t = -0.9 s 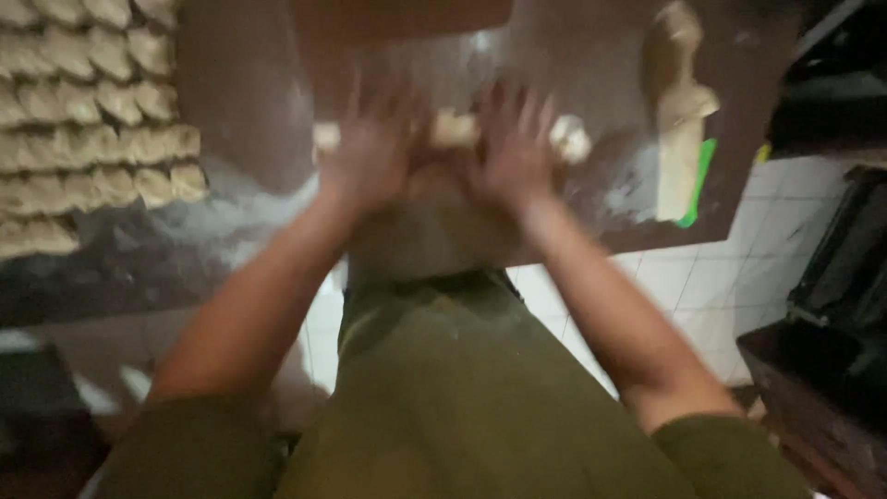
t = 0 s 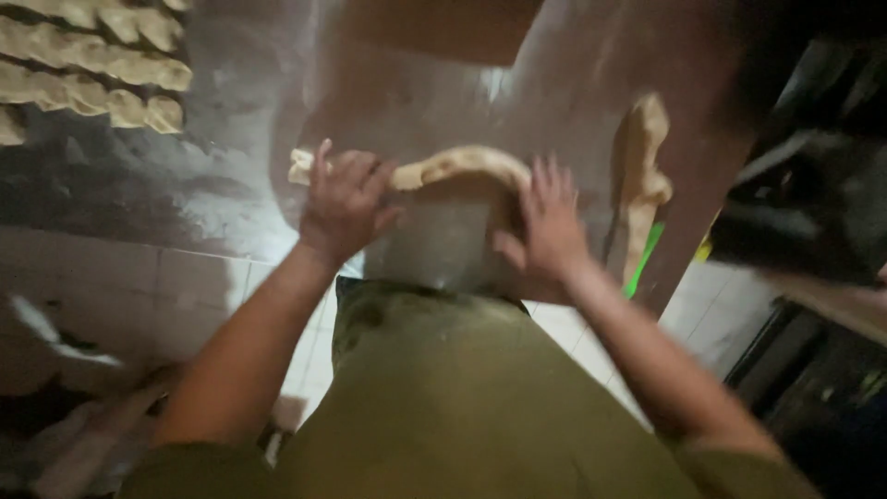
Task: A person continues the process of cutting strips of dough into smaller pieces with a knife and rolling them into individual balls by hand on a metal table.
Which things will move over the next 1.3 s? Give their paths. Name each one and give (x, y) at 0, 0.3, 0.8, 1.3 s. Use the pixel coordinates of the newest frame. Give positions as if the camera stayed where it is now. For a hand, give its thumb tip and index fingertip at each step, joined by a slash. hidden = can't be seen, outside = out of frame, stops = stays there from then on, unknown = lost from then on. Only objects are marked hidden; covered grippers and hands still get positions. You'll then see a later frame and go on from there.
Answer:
long rope of dough: (441, 165) (460, 153) (449, 167) (435, 163)
left hand: (398, 208)/(388, 171) (468, 195)/(461, 129) (447, 236)/(446, 178) (374, 170)/(368, 174)
right hand: (493, 237)/(519, 167) (506, 124)/(559, 48) (506, 227)/(527, 167) (487, 161)/(486, 135)

